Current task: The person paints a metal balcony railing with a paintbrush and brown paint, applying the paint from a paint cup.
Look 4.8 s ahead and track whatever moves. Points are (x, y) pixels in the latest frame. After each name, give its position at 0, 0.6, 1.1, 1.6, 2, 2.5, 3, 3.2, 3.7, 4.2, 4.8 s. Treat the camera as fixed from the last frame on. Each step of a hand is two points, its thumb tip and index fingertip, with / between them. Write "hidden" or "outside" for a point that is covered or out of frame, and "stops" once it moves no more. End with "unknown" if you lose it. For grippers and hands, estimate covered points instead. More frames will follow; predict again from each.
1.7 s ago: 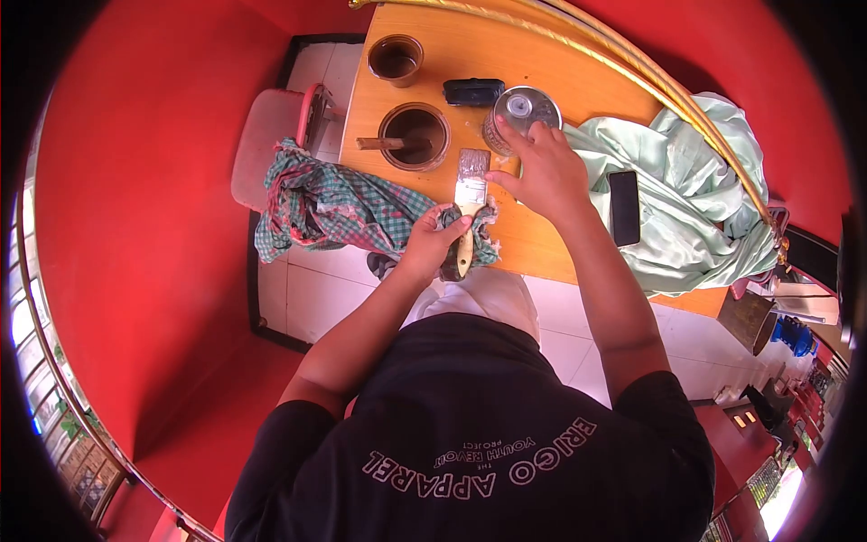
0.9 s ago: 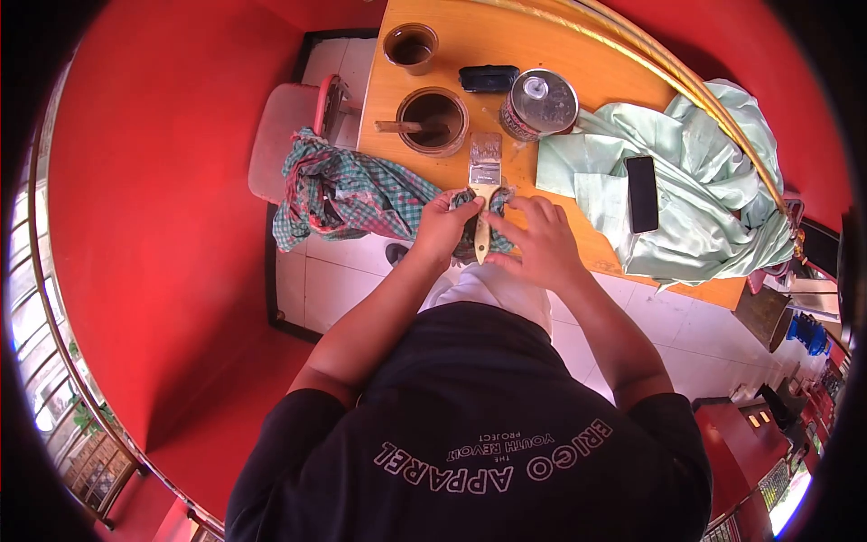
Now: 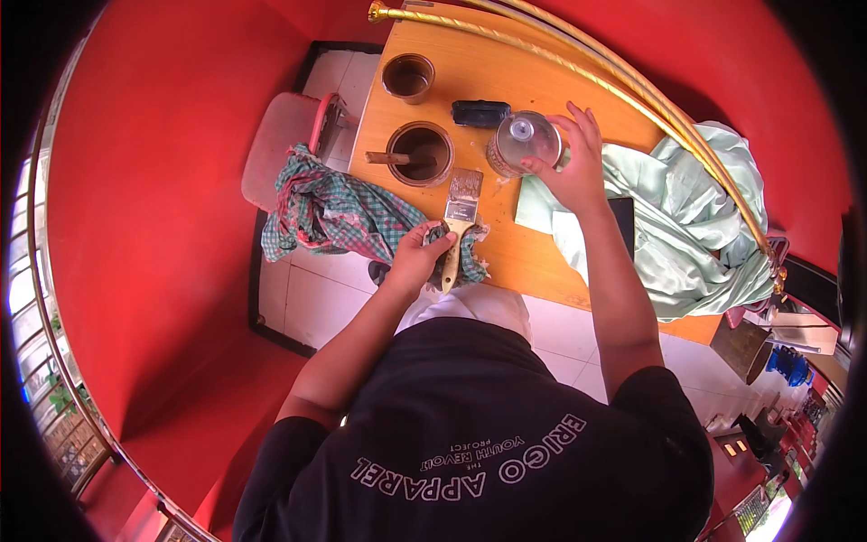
paintbrush with pale wooden handle: (458, 228) (460, 223) (456, 221) (460, 219) (458, 220) (458, 220) (460, 217) (462, 218) (473, 212) (474, 221) (471, 221)
left hand: (451, 234)/(452, 230) (454, 229)/(457, 225) (452, 224)/(457, 220) (454, 223)/(456, 220) (450, 225)/(453, 221) (452, 225)/(453, 221) (456, 222)/(459, 217) (456, 222)/(460, 216) (470, 238)/(471, 218) (466, 240)/(471, 225) (467, 234)/(470, 226)
right hand: (522, 164)/(544, 120) (493, 244)/(501, 195) (466, 297)/(460, 248) (528, 165)/(533, 149) (538, 114)/(537, 114) (523, 154)/(537, 129) (466, 278)/(462, 236) (481, 259)/(480, 225) (483, 233)/(479, 219) (478, 245)/(478, 232) (493, 235)/(489, 224)

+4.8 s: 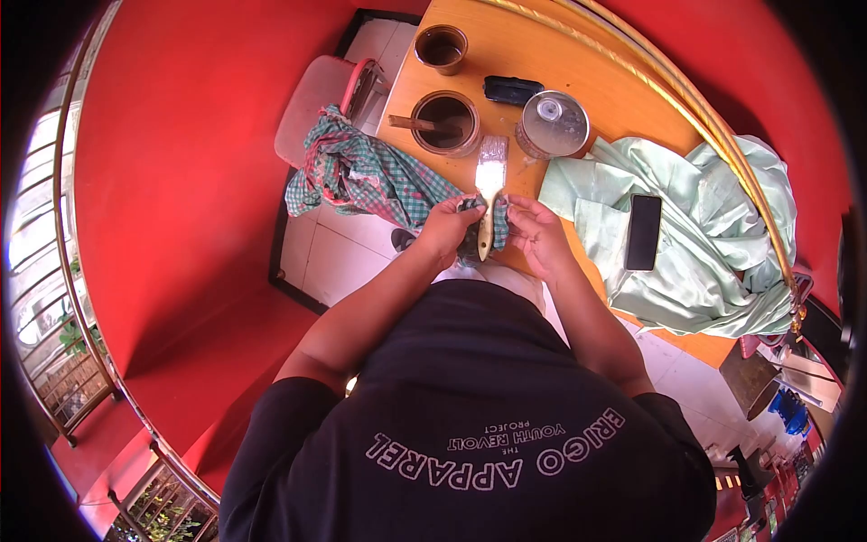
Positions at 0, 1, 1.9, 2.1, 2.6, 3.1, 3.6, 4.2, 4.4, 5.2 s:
paintbrush with pale wooden handle: (489, 195) (497, 201) (494, 214) (497, 219) (515, 210) (505, 213) (504, 207) (502, 224) (483, 235) (489, 204)
green checkered rag: (383, 180) (377, 184) (353, 193) (353, 189) (357, 193) (354, 194) (356, 195) (350, 191) (353, 186) (353, 193)
left hand: (484, 208)/(488, 200) (493, 223)/(485, 207) (444, 245)/(467, 221) (439, 254)/(461, 234) (447, 233)/(457, 215) (448, 246)/(458, 231) (443, 211)/(450, 201) (463, 248)/(480, 225) (452, 223)/(460, 204) (442, 224)/(455, 218)
right hand: (509, 212)/(507, 200) (499, 196)/(490, 203) (489, 210)/(486, 204) (493, 217)/(493, 213) (516, 207)/(515, 205) (500, 214)/(497, 207) (507, 205)/(498, 200) (520, 223)/(495, 213) (501, 229)/(474, 222) (446, 224)/(481, 203)

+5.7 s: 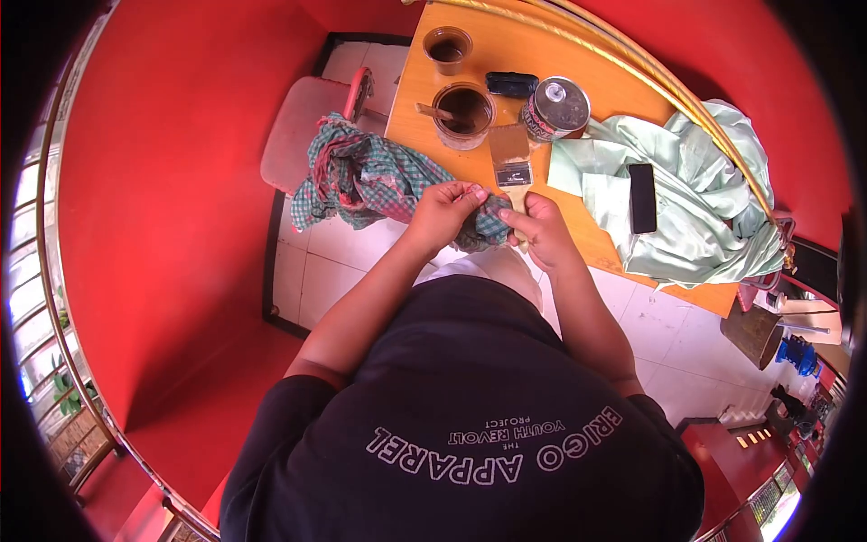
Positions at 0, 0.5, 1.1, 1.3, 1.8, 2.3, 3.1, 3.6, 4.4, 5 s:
paintbrush with pale wooden handle: (516, 192) (547, 186) (535, 183) (520, 175) (525, 191) (577, 185) (588, 172) (548, 164) (470, 173) (505, 176)
metal can with silver spouted top: (555, 108) (555, 108) (555, 108) (555, 108) (555, 108) (555, 108) (555, 108) (555, 108) (563, 116) (557, 208)
left hand: (482, 192)/(488, 192) (459, 186)/(461, 180) (472, 205)/(475, 187) (487, 218)/(490, 194) (489, 242)/(503, 219) (484, 190)/(486, 186) (522, 206)/(508, 188) (508, 211)/(511, 203) (465, 227)/(461, 216) (506, 236)/(502, 229)
right hand: (503, 213)/(497, 202) (551, 196)/(521, 189) (529, 194)/(508, 192) (507, 184)/(490, 167) (529, 187)/(485, 187) (576, 174)/(561, 205) (579, 166)/(549, 152) (514, 211)/(524, 153) (542, 132)/(591, 100) (549, 241)/(565, 171)

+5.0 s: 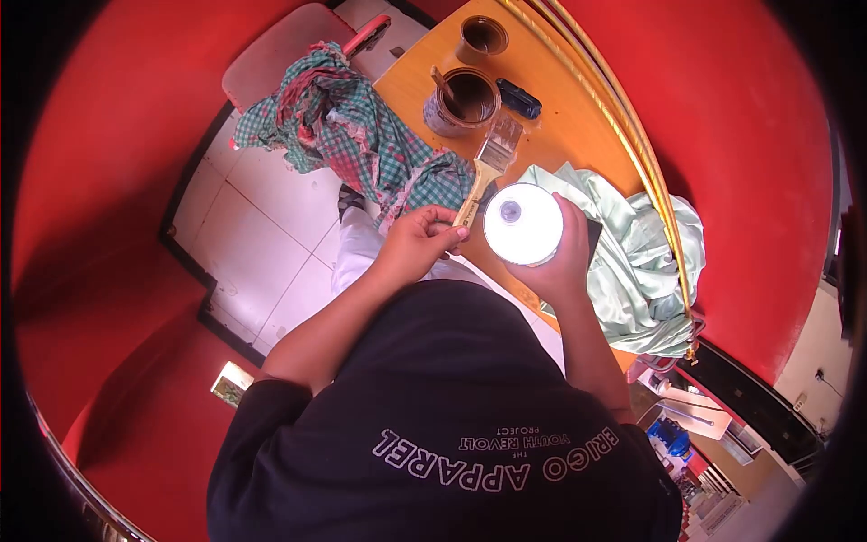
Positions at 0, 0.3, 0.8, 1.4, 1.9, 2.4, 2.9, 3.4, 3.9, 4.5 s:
paintbrush with pale wooden handle: (486, 173) (482, 172) (480, 166) (480, 165) (448, 164) (447, 180) (468, 174) (524, 203) (519, 219) (476, 179)
metal can with silver spouted top: (524, 225) (507, 220) (504, 210) (523, 206) (549, 160) (539, 158) (532, 150) stops
left hand: (461, 232)/(458, 224) (459, 230)/(455, 224) (453, 222)/(450, 214) (453, 215)/(454, 214) (418, 214)/(422, 211) (414, 231)/(418, 225) (436, 229)/(440, 221) (471, 224)/(479, 225) (470, 232)/(477, 231) (430, 203)/(428, 196)
right hand: (505, 252)/(556, 194) (501, 255)/(530, 184) (500, 247)/(519, 166) (503, 242)/(543, 170) (525, 175)/(582, 156) (515, 174)/(569, 153) (518, 190)/(580, 171) (505, 221)/(495, 200) (491, 232)/(499, 205) (449, 226)/(443, 213)

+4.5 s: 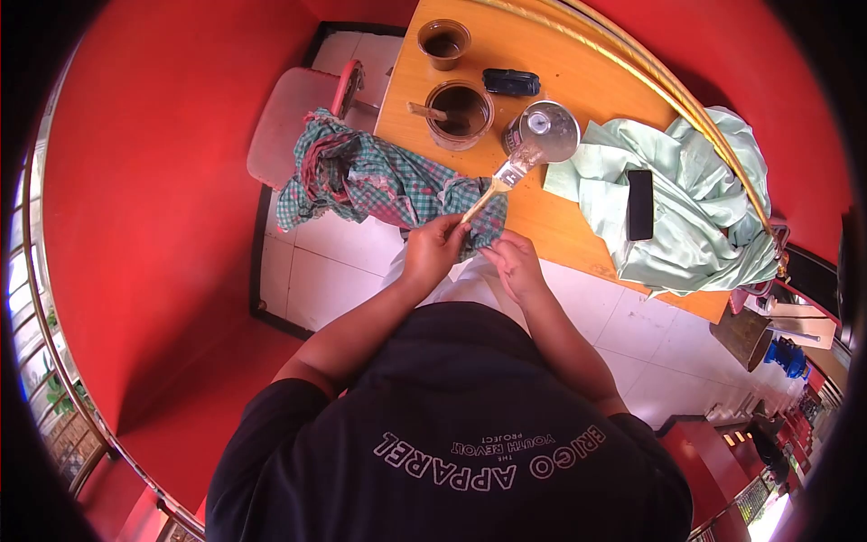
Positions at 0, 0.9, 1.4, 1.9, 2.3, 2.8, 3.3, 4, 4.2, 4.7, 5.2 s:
paintbrush with pale wooden handle: (500, 186) (504, 191) (513, 193) (505, 189) (507, 192) (498, 184) (492, 190) (479, 187) (480, 188) (478, 196) (474, 195)
left hand: (466, 227)/(463, 219) (470, 228)/(464, 211) (472, 231)/(452, 219) (473, 232)/(464, 226) (465, 238)/(458, 231) (460, 232)/(451, 226) (458, 241)/(451, 226) (459, 233)/(460, 228) (457, 228)/(465, 232) (449, 240)/(453, 237) (438, 232)/(448, 226)
right hand: (492, 240)/(483, 229) (486, 208)/(478, 207) (501, 197)/(492, 205) (486, 202)/(479, 206) (475, 200)/(472, 213) (484, 214)/(486, 215) (475, 207)/(467, 202) (467, 206)/(462, 212) (481, 193)/(472, 196) (454, 217)/(454, 215) (484, 209)/(477, 207)

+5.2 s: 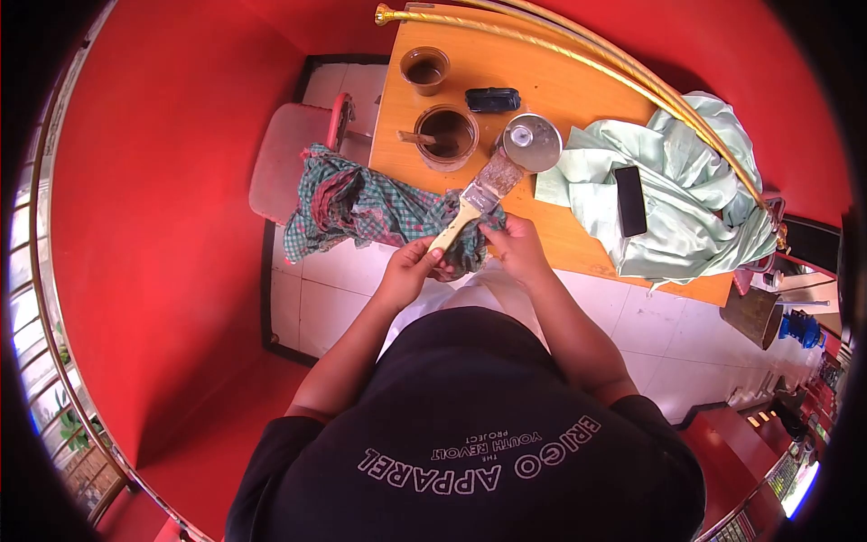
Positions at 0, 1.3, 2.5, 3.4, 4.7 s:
paintbrush with pale wooden handle: (469, 213) (470, 203) (462, 202) (475, 186) (478, 214)
green checkered rag: (383, 211) (410, 196) (386, 201) (375, 210) (394, 238)
left hand: (439, 250)/(448, 244) (448, 241)/(456, 231) (445, 243)/(455, 233) (463, 242)/(470, 231) (473, 274)/(477, 266)
right hand: (479, 224)/(473, 223) (540, 137)/(517, 126) (507, 177)/(498, 147) (482, 227)/(481, 207) (482, 207)/(467, 214)

